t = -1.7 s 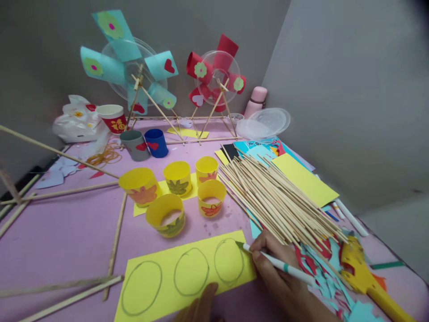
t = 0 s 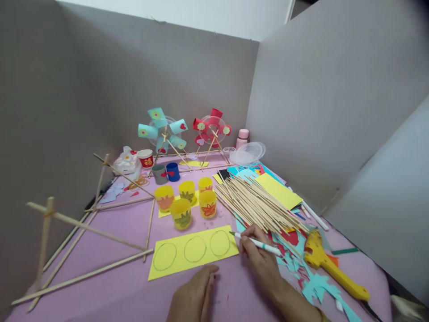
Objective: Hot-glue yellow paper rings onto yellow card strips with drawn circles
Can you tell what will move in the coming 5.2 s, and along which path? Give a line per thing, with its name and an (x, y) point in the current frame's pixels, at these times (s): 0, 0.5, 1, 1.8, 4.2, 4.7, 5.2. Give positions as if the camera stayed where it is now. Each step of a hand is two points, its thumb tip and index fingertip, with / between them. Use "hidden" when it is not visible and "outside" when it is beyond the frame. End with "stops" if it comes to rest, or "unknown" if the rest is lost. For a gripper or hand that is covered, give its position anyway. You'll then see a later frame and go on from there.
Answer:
white marker with green tip: (256, 242) (240, 238) (239, 237) (258, 241) hidden hidden hidden
yellow hot glue gun: (320, 256) (320, 256) (320, 256) (320, 256) (320, 254) (312, 246) (301, 235)
left hand: (211, 279)/(219, 272) (197, 288)/(209, 258) (198, 287)/(210, 257) (206, 272)/(210, 259) unknown
right hand: (243, 237)/(244, 243) (230, 234)/(231, 241) (230, 235)/(231, 241) (245, 238)/(248, 244) (324, 267)/(323, 258) unknown

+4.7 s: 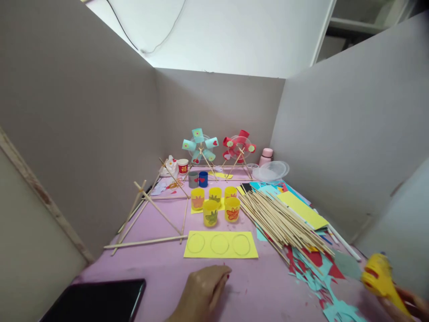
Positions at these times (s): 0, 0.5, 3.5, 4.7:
yellow hot glue gun: (336, 258) (318, 236) (204, 230) (198, 224)
left hand: (222, 276)/(232, 275) (202, 214)/(205, 211) (190, 268)/(195, 261) (190, 271)/(195, 262)

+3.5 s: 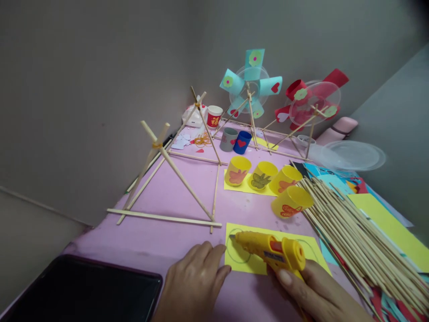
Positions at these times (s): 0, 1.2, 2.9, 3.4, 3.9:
yellow hot glue gun: (273, 250) (273, 239) hidden hidden (274, 240)
right hand: (271, 269)/(260, 276) (272, 254)/(310, 285) unknown

